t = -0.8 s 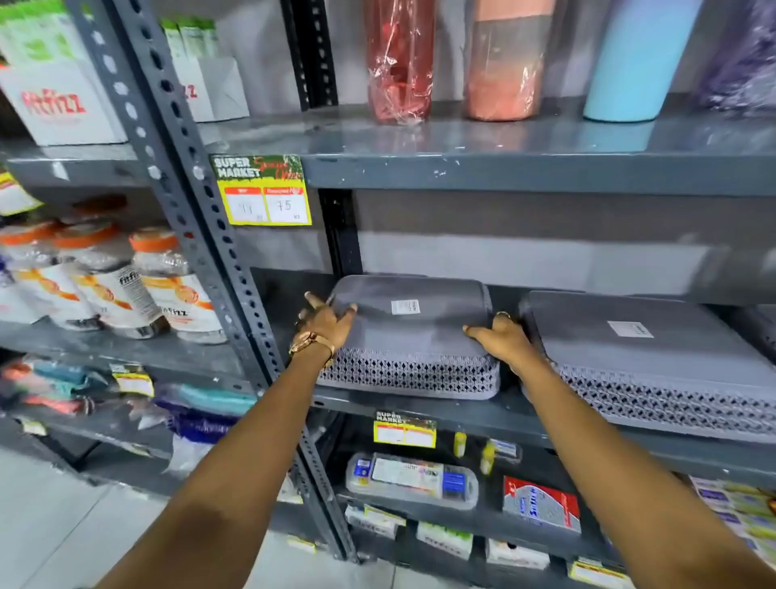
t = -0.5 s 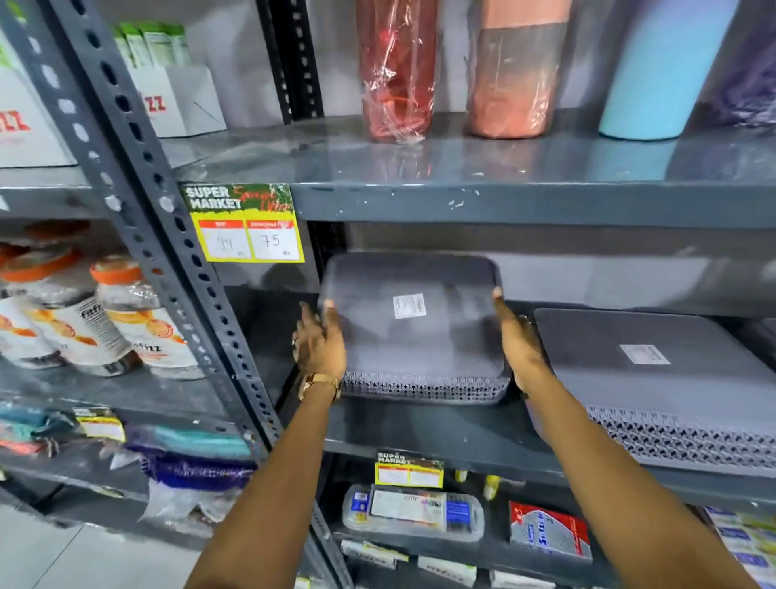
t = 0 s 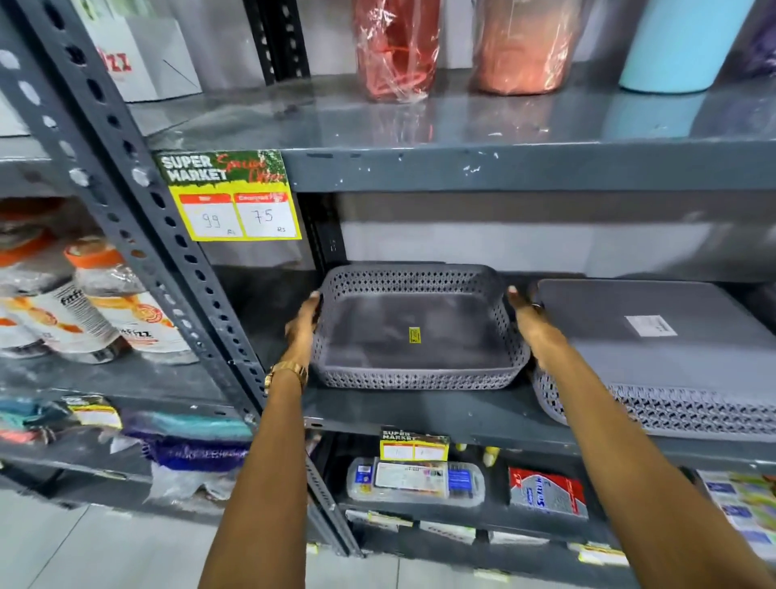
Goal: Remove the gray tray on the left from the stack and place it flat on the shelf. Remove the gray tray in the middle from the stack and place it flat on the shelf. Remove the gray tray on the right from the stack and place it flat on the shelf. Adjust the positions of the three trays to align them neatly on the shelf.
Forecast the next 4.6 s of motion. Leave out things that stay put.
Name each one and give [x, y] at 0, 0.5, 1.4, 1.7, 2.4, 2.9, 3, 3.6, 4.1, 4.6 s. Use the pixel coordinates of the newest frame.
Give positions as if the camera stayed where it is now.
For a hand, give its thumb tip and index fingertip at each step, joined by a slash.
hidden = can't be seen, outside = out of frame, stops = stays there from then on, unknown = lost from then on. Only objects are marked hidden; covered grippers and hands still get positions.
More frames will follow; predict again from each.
gray perforated plastic tray: [418, 328] [406, 335] [378, 335] stops
gray perforated plastic tray: [657, 352] [657, 352] [683, 289] [661, 332] [652, 344] stops
left hand: [314, 287]/[309, 309] [391, 292]/[350, 280] [619, 224]/[573, 249] [608, 283]/[553, 306] outside outside outside outside outside [574, 353]/[503, 331]
right hand: [510, 284]/[523, 303] [536, 300]/[539, 317] outside outside outside outside outside outside outside outside

